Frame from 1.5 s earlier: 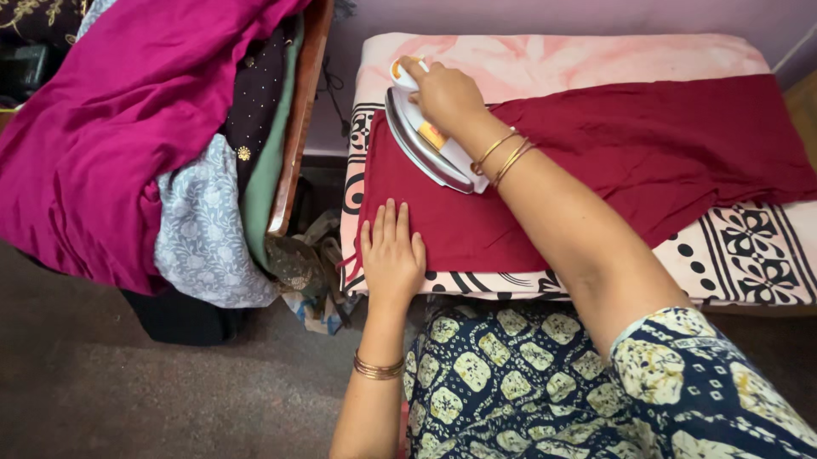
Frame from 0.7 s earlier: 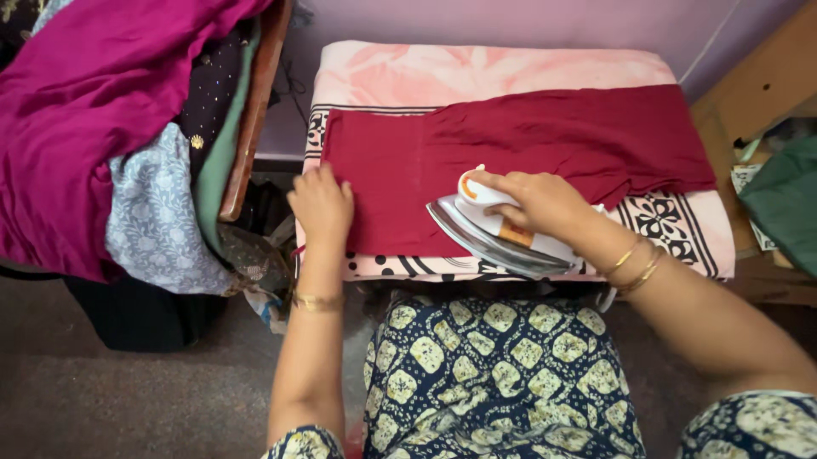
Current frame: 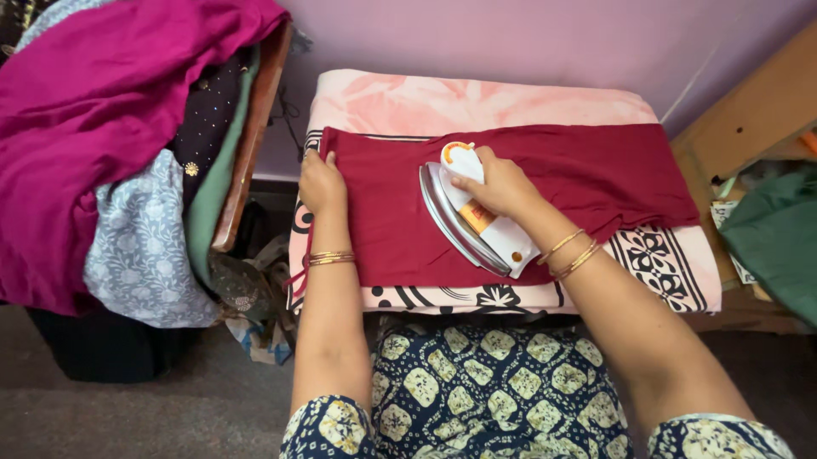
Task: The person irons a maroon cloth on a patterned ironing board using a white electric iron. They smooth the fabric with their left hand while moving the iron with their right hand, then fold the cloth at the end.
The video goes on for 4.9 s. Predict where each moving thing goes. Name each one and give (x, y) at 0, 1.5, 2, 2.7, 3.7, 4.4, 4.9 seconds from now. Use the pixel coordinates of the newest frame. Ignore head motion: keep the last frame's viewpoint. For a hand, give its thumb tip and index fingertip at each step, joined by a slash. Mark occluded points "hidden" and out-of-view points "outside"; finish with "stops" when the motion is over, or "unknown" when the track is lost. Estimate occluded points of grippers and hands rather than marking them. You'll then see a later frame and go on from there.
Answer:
white electric iron: (476, 215) (477, 198) (487, 203) (622, 242) (441, 184) (574, 181) (664, 201)
maroon cloth: (511, 185) (503, 190) (501, 194) (500, 208) (506, 195) (492, 211) (494, 209)
left hand: (332, 153)/(316, 159) (329, 154)/(315, 158) (330, 158)/(316, 161) (330, 159)/(315, 161) (326, 156)/(314, 159) (326, 164)/(313, 166) (335, 168)/(312, 184)
right hand: (453, 180)/(475, 163) (462, 159)/(481, 131) (477, 162)/(499, 137) (623, 196)/(657, 175) (432, 141)/(440, 111) (581, 139)/(596, 118) (668, 168)/(709, 147)

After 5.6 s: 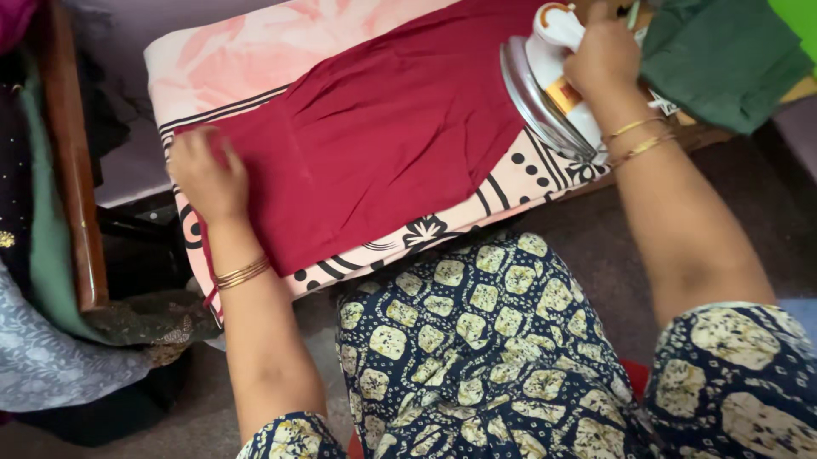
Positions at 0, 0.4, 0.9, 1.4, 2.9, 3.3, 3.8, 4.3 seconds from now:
white electric iron: (559, 89) (553, 90) (553, 88) (552, 93) (421, 167) (410, 161) (403, 161) (425, 190)
maroon cloth: (396, 124) (396, 124) (407, 114) (408, 132) (363, 125) (363, 125) (363, 125) (369, 132)
left hand: (224, 146)/(215, 136) (442, 184)/(461, 176) (484, 189)/(471, 178) (471, 215)/(474, 199) (484, 225)/(491, 206) (484, 225)/(490, 204) (230, 219)/(194, 215) (222, 212)/(191, 224)
right hand: (569, 55)/(597, 21) (529, 63)/(562, 40) (535, 40)/(570, 33) (526, 44)/(562, 29) (384, 165)/(418, 131) (366, 157)/(410, 131) (353, 153)/(381, 130) (378, 194)/(411, 166)

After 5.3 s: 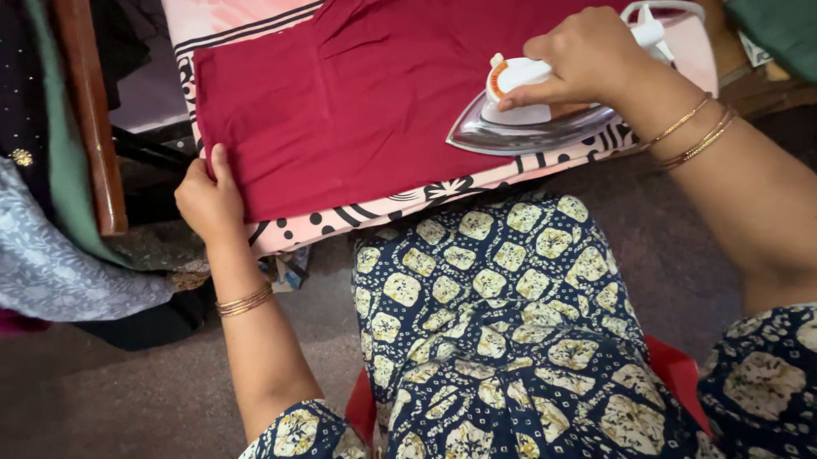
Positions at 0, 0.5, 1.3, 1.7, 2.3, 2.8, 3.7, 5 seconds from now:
white electric iron: (549, 112) (414, 160) (550, 108) (558, 118) (456, 53) (567, 5) (652, 115) (657, 87)
maroon cloth: (424, 89) (390, 67) (420, 92) (428, 84) (400, 75) (427, 72) (427, 77) (391, 98)
left hand: (219, 144)/(218, 175) (211, 148)/(208, 176) (224, 155)/(211, 180) (226, 130)/(188, 136) (206, 63)/(177, 54) (214, 71)/(203, 76) (224, 84)/(206, 98) (149, 167)/(140, 144)
right hand: (511, 109)/(550, 70) (360, 172)/(402, 131) (515, 54)/(557, 42) (551, 84)/(540, 37) outside outside (649, 92)/(635, 34) (677, 63)/(687, 40)

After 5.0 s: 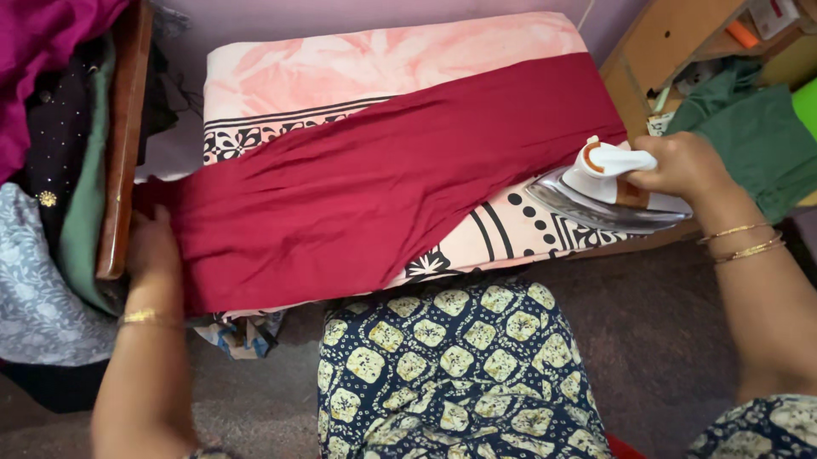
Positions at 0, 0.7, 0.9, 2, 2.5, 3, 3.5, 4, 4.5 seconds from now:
white electric iron: (615, 191) (616, 185) (613, 181) (596, 178) (608, 183) (511, 198) (406, 188) (390, 194) (390, 167)
left hand: (154, 227)/(150, 205) (249, 256)/(254, 236) (378, 271)/(375, 253) (371, 308)/(364, 298) (363, 318)/(370, 279) (361, 324)/(368, 298) (368, 322)/(376, 299) (364, 325)/(372, 300) (371, 325)/(373, 307)
right hand: (629, 174)/(635, 158) (628, 173)/(644, 158) (626, 169)/(639, 155) (606, 161)/(620, 148) (609, 173)/(616, 152) (515, 192)/(534, 166) (381, 185)/(419, 160) (371, 194)/(394, 161) (364, 134)/(396, 114)

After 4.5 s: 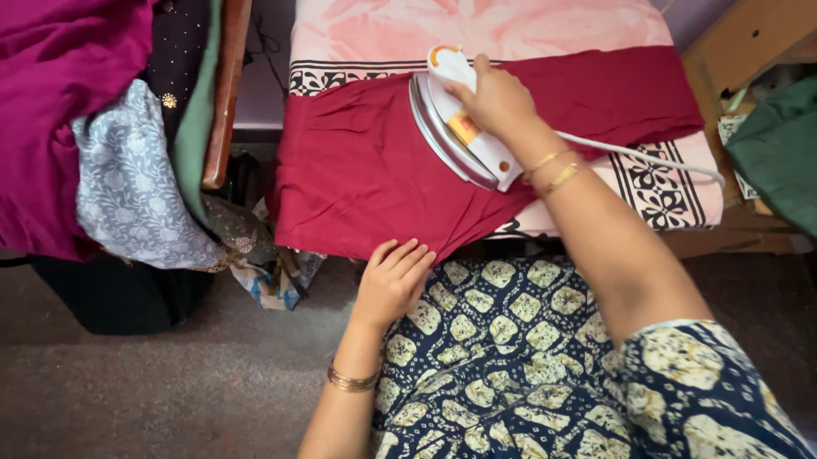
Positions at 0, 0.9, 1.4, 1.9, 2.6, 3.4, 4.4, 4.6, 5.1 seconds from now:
white electric iron: (463, 125) (506, 140) (533, 141) (518, 125) (528, 112) (567, 109) stops
maroon cloth: (447, 159) (447, 159) (447, 159) (447, 159) (465, 155) (469, 150) (465, 148) (466, 148) (463, 154)
left hand: (426, 270)/(432, 252) (324, 123)/(311, 101) (317, 126)/(283, 112) (317, 130)/(283, 115) (356, 100)/(340, 99) (406, 92)/(406, 94) (405, 98)/(404, 88) (425, 98)/(419, 86) (426, 91)/(423, 91)
right hand: (447, 87)/(478, 73) (505, 122)/(479, 83) (523, 118)/(512, 83) (507, 102)/(497, 68) (520, 82)/(528, 49) (563, 87)/(590, 79) (558, 83)/(595, 79) stops

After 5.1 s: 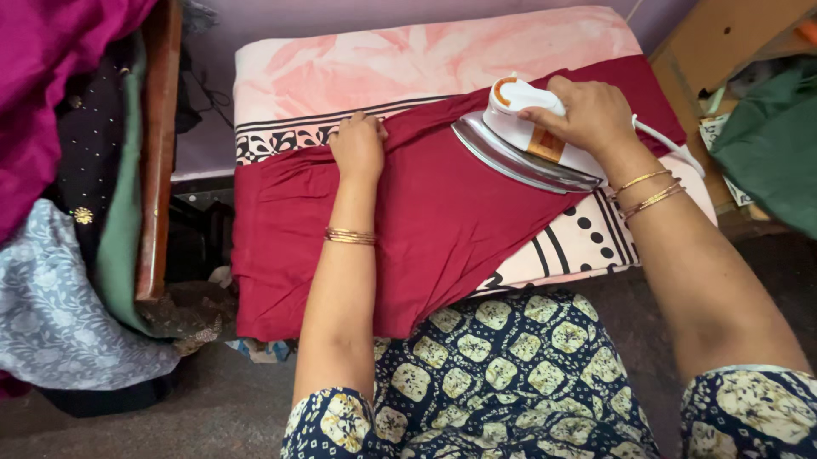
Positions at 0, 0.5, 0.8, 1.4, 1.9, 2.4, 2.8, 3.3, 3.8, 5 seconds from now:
white electric iron: (532, 139) (534, 143) (533, 145) (526, 142) (499, 122) (486, 119) (447, 113) (426, 119) (384, 120) (362, 125)
maroon cloth: (431, 195) (435, 196) (439, 198) (441, 199) (444, 197) (443, 197) (440, 196) (421, 202) (419, 200) (415, 204)
left hand: (382, 132)/(378, 133) (379, 112)/(377, 111) (364, 95)/(364, 93) (381, 117)/(364, 116) (371, 101)/(364, 105) (370, 101)/(361, 106) (334, 139)/(314, 128) (253, 169)/(243, 172) (223, 157)/(216, 159) (221, 160)/(221, 157)
right hand: (522, 118)/(560, 107) (522, 118)/(562, 109) (519, 124)/(560, 112) (516, 126)/(546, 110) (480, 100)/(509, 87) (466, 95)/(495, 84) (421, 96)/(453, 88) (403, 100)/(435, 85) (357, 108)/(388, 81) (322, 105)/(377, 97)

